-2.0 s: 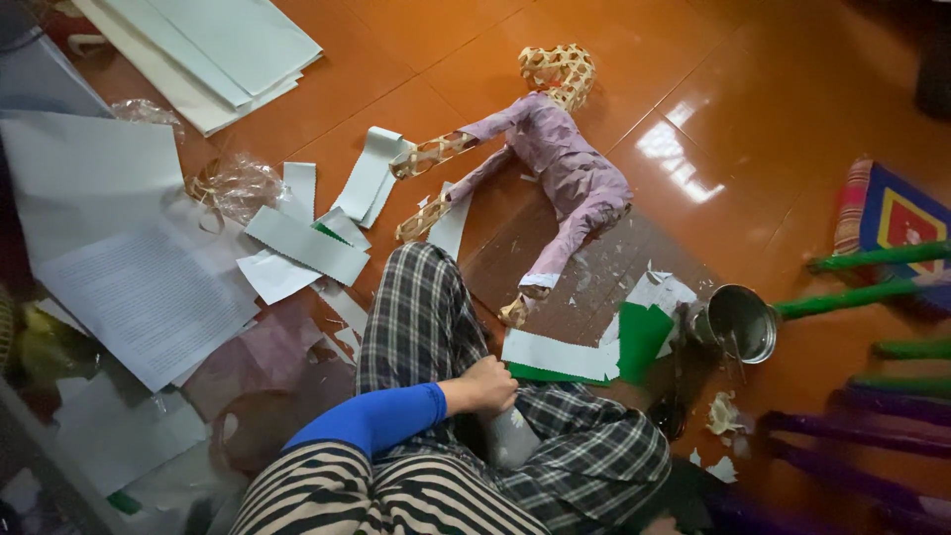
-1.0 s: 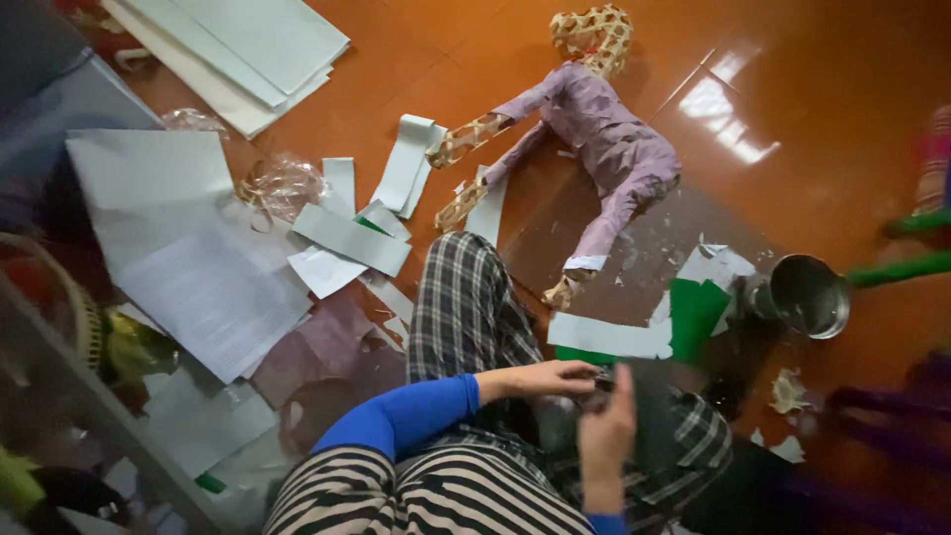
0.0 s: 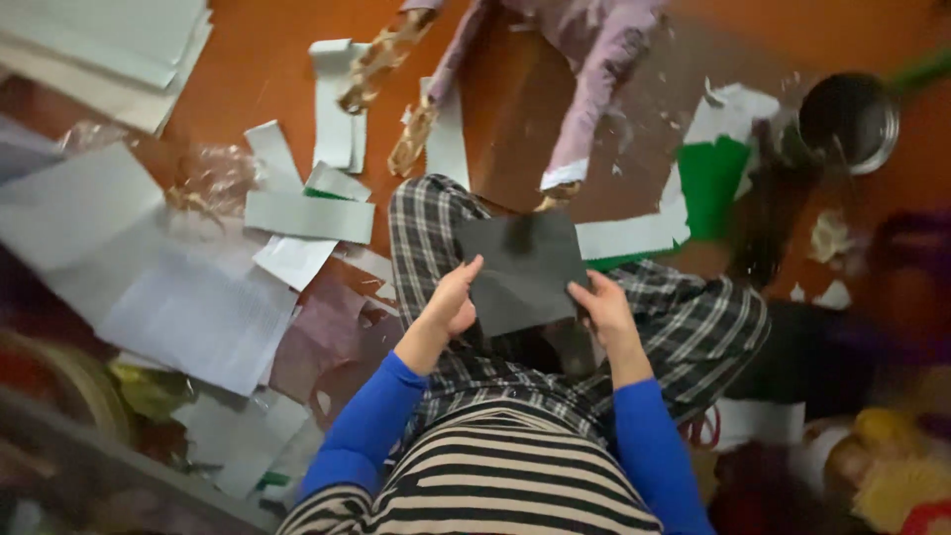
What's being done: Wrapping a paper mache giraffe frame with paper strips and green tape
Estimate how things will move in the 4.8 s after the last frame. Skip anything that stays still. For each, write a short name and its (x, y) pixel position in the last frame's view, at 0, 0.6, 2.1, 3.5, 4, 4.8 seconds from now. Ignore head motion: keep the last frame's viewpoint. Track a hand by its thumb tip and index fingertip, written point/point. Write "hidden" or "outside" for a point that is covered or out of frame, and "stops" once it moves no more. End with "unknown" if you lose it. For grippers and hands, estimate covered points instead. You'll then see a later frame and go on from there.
paper mache giraffe frame: (572, 15) (572, 15) outside (582, 11) stops
black paper sheet: (522, 272) (535, 203) (562, 173) (590, 215) (582, 205) (577, 195)
left hand: (478, 259)/(464, 264) (509, 190)/(526, 199) (588, 145)/(565, 125) (596, 183)/(580, 160) (598, 183)/(580, 163) (585, 163)/(579, 156)
right hand: (572, 285)/(581, 273) (625, 214)/(639, 170) (582, 148)/(578, 158) (592, 236)/(584, 250) (580, 200)/(585, 211) (578, 195)/(602, 175)

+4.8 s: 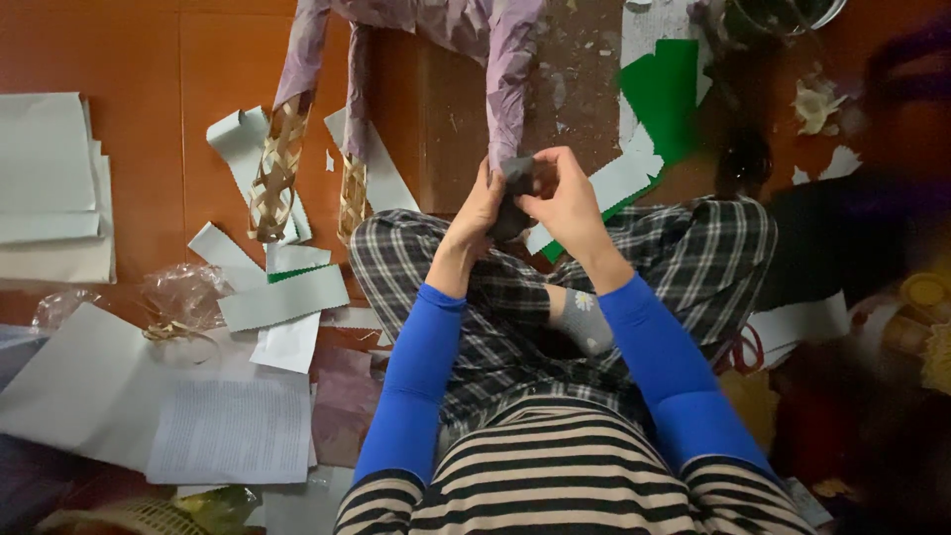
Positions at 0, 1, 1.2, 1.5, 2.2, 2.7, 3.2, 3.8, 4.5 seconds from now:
paper mache giraffe frame: (431, 15) (443, 28) (449, 33) (455, 36) (477, 48) outside stops
black paper sheet: (514, 199) (510, 208) (503, 207) (506, 208) (510, 196) (500, 173) stops
left hand: (509, 163)/(506, 147) (517, 170)/(525, 174) (515, 172)/(518, 172) (515, 163)/(523, 174) (484, 150)/(529, 159) (456, 200)/(450, 183) (487, 224)/(473, 225) (464, 247)/(458, 223) (311, 311)/(305, 303)
right hand: (517, 196)/(534, 163) (503, 174)/(512, 168) (519, 156)/(505, 156) (498, 234)/(511, 159) (607, 213)/(597, 202) (597, 217)/(598, 222) (745, 272)/(753, 261) (766, 231)/(768, 227) (602, 214)/(599, 198)

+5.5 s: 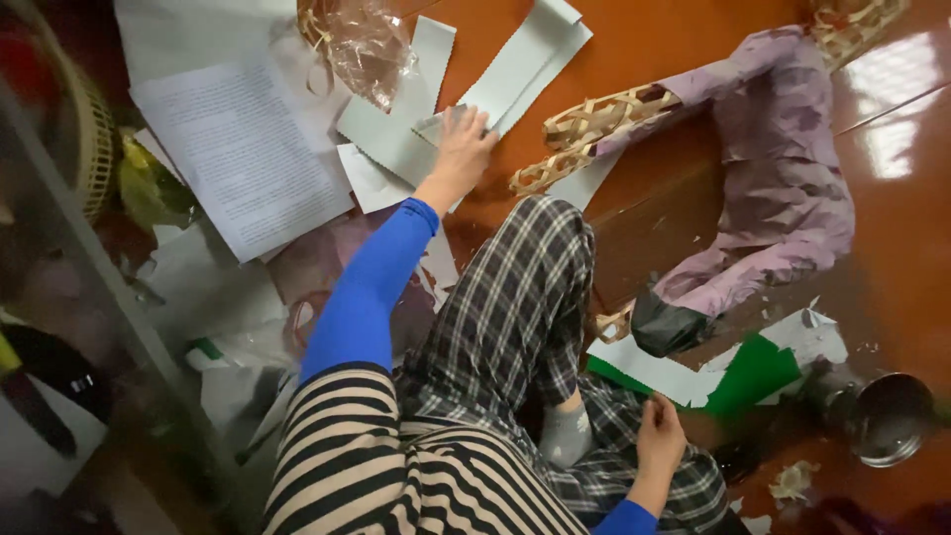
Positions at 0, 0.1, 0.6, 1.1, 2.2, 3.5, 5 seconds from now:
green paper strip with white back: (437, 129) (437, 129) (437, 129) (437, 129) (441, 104) (579, 413) (610, 440)
folded bundle of white and green strips: (523, 67) (521, 62) (510, 48) (506, 29) stops
left hand: (473, 150)/(492, 135) (486, 142)/(496, 123) (477, 152)/(480, 93) (516, 142)/(527, 85) (422, 103)/(424, 86) (579, 422)/(587, 382) (550, 326)/(529, 281)
right hand: (651, 403)/(653, 394) (650, 404)/(652, 396) (647, 403)/(652, 394) (643, 398)/(648, 389) (635, 399)/(644, 384) (561, 421)/(584, 408) outside

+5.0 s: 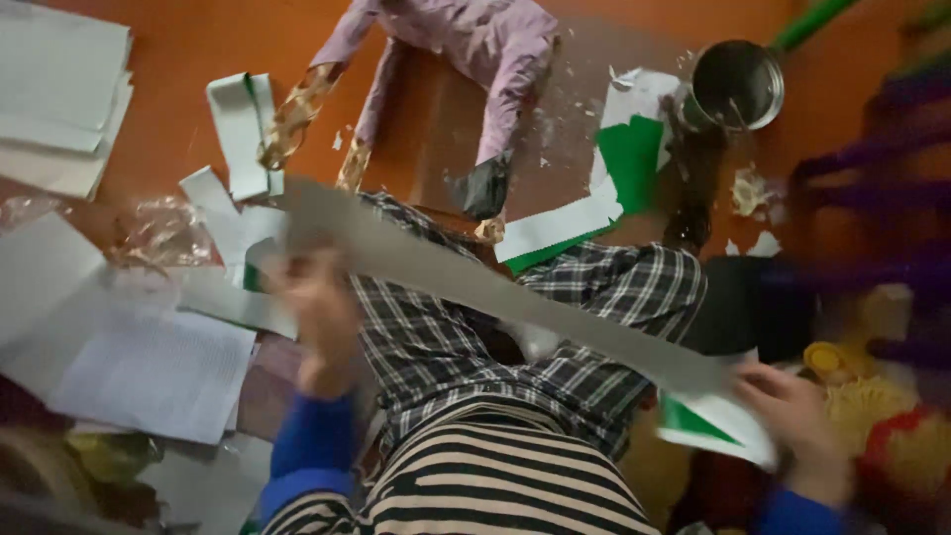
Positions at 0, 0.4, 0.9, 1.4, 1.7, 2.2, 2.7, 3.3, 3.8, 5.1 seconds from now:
paper mache giraffe frame: (461, 27) (461, 27) (462, 49) (470, 57) (468, 50) (461, 16) (463, 17) (468, 20) (474, 18) (461, 38)
black paper sheet: (480, 187) (480, 187) (490, 179) (493, 187) (490, 182) (491, 198) (489, 206) (487, 217) (497, 207) (487, 219)
green paper strip with white back: (498, 290) (577, 345) (548, 308) (548, 308) (548, 308) (596, 350) (662, 212) (666, 159) (659, 145) (542, 189)
left hand: (357, 261)/(315, 249) (492, 273)/(481, 251) (500, 178)/(500, 179) (513, 166)/(514, 166) (510, 169)/(504, 175) (508, 171)/(505, 178) (501, 180)/(499, 191) (489, 188)/(496, 209) (504, 180)/(512, 200) (466, 187)/(467, 192)
right hand: (732, 392)/(727, 380) (692, 338)/(700, 340) (498, 186)/(509, 181) (501, 175)/(508, 170) (517, 179)/(510, 170) (508, 303)/(520, 274) (633, 180)/(639, 184) (716, 79)/(718, 82) (709, 79)/(709, 59) (510, 214)/(500, 221)

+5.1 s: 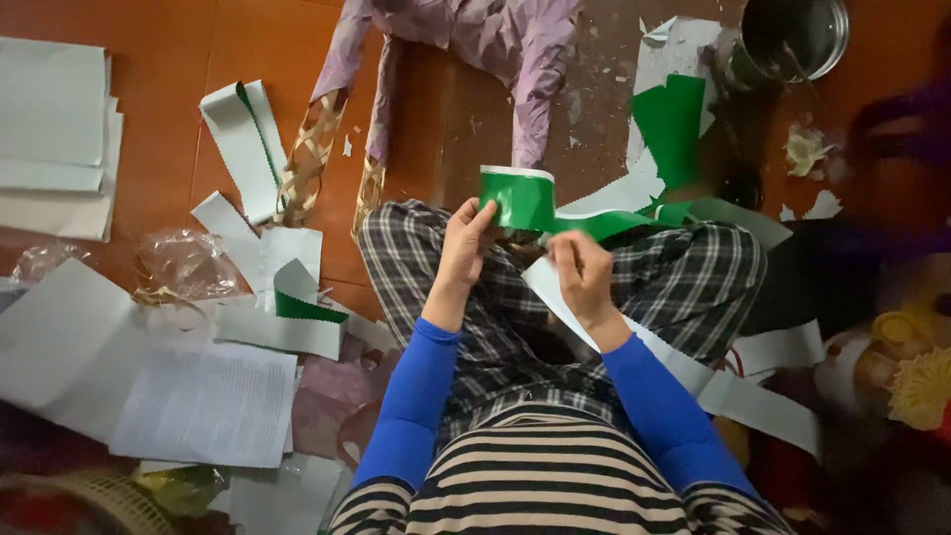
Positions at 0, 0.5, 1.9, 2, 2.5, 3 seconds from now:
green paper strip with white back: (594, 223) (589, 199) (594, 201) (609, 200) (610, 216) (623, 220)
left hand: (494, 203)/(495, 207) (492, 199)/(492, 205) (555, 214)/(509, 171) (552, 215)/(508, 169) (524, 195)/(526, 179) (506, 213)/(471, 176)
right hand: (551, 238)/(540, 247) (566, 213)/(578, 219) (575, 216)/(568, 235) (562, 210)/(560, 199) (519, 174)/(539, 161) (528, 169)/(504, 174)

